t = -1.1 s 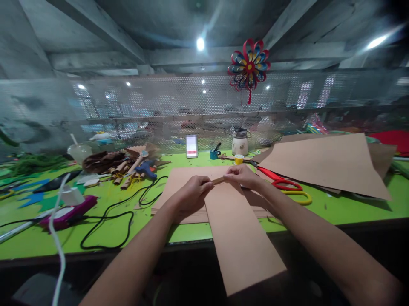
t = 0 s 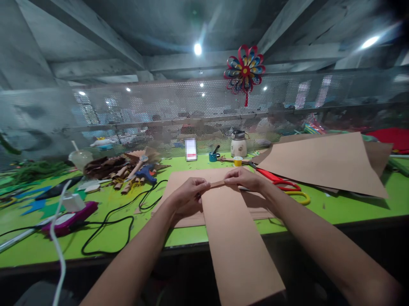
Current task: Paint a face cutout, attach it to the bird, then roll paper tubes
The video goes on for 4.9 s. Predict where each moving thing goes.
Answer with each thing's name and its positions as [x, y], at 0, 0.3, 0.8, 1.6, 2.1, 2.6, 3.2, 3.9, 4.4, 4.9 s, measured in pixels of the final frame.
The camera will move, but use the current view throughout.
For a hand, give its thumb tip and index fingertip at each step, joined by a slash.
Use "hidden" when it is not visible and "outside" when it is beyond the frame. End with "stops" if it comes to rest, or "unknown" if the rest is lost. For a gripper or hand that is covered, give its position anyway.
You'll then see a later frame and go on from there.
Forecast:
long brown paper strip: [236, 238] [228, 247] [223, 237] [220, 174] [215, 171] [200, 197] [213, 224] [162, 210] [216, 244] [213, 242]
left hand: [213, 186]/[205, 195] [217, 192]/[214, 197] [214, 184]/[211, 188] [284, 248]/[284, 257] [285, 230]/[284, 231] outside [210, 170]/[205, 178] unknown
right hand: [225, 183]/[228, 188] [219, 193]/[225, 196] [222, 184]/[227, 188] [242, 151]/[246, 158] [236, 146]/[241, 153] [224, 157]/[229, 165] [217, 167]/[218, 172] [218, 179]/[220, 181] [219, 190]/[225, 194] [219, 194]/[219, 196]

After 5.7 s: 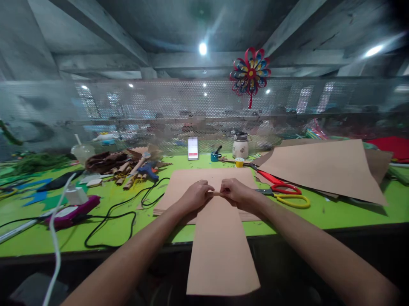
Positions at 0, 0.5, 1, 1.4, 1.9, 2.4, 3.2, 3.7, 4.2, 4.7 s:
long brown paper strip: [220, 241] [221, 240] [223, 240] [222, 240] [221, 240] [229, 246] [222, 245] [229, 250] [236, 249] [242, 253]
left hand: [212, 193]/[214, 194] [211, 193]/[209, 199] [209, 195]/[209, 200] [204, 196]/[207, 200] [206, 198]/[210, 199] [218, 190]/[215, 192] [216, 195]/[209, 199] [226, 198]/[223, 201] [224, 198]/[217, 202] [223, 201]/[218, 203]

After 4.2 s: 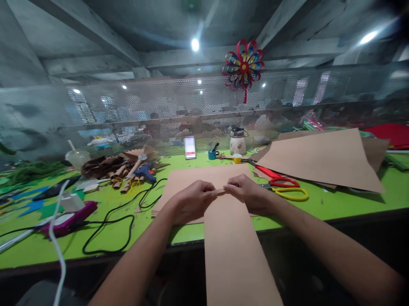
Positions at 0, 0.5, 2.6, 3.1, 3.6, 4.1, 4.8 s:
long brown paper strip: [235, 247] [241, 250] [196, 242] [211, 233] [228, 247] stops
left hand: [221, 196]/[214, 201] [220, 199]/[216, 201] [213, 190]/[215, 193] [203, 174]/[206, 177] [215, 195]/[214, 199] [210, 198]/[210, 200] [211, 198]/[213, 199]
right hand: [227, 188]/[234, 196] [225, 194]/[228, 200] [221, 195]/[216, 188] [217, 185]/[218, 187] [214, 197]/[215, 199] [222, 196]/[220, 199] [220, 197]/[222, 200]

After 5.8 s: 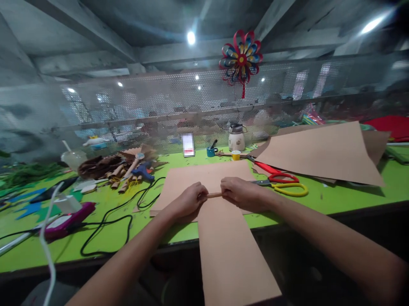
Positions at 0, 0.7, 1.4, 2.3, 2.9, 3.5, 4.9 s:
long brown paper strip: [230, 247] [231, 247] [233, 248] [235, 236] [232, 238] [224, 235] [231, 241]
left hand: [205, 197]/[207, 199] [205, 201]/[206, 204] [207, 204]/[206, 207] unknown
right hand: [226, 195]/[228, 198] [231, 196]/[229, 198] [227, 201]/[229, 202] [230, 194]/[230, 199] [231, 191]/[230, 196] [216, 190]/[226, 197] [218, 194]/[226, 198]

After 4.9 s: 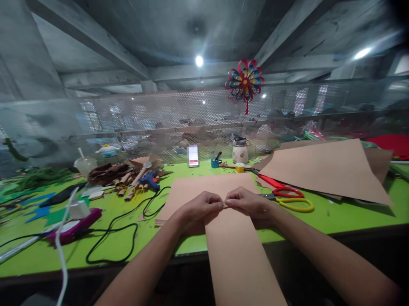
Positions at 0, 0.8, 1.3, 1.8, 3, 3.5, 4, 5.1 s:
long brown paper strip: [238, 255] [238, 259] [234, 259] [239, 258] [233, 246] [252, 244] [210, 252] [237, 253]
left hand: [225, 207]/[219, 213] [223, 206]/[222, 209] [223, 202]/[223, 209] [223, 206]/[223, 211] [209, 202]/[209, 202] [223, 209]/[221, 209] unknown
right hand: [225, 205]/[232, 210] [229, 202]/[237, 205] [227, 204]/[233, 209] [228, 203]/[238, 207] [232, 185]/[230, 189] unknown

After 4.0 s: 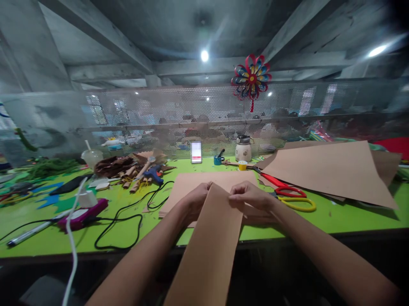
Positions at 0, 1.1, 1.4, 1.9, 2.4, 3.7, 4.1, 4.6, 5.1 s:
long brown paper strip: [212, 244] [238, 246] [238, 247] [236, 249] [237, 245] [236, 247] [236, 249] [233, 246] [231, 244]
right hand: [230, 199]/[235, 203] [227, 201]/[227, 203] [226, 202]/[228, 203] [228, 202]/[229, 203] [232, 201]/[233, 203] [240, 206]/[240, 208] [243, 201]/[242, 207] [240, 204]/[236, 205] [230, 200]/[233, 204]

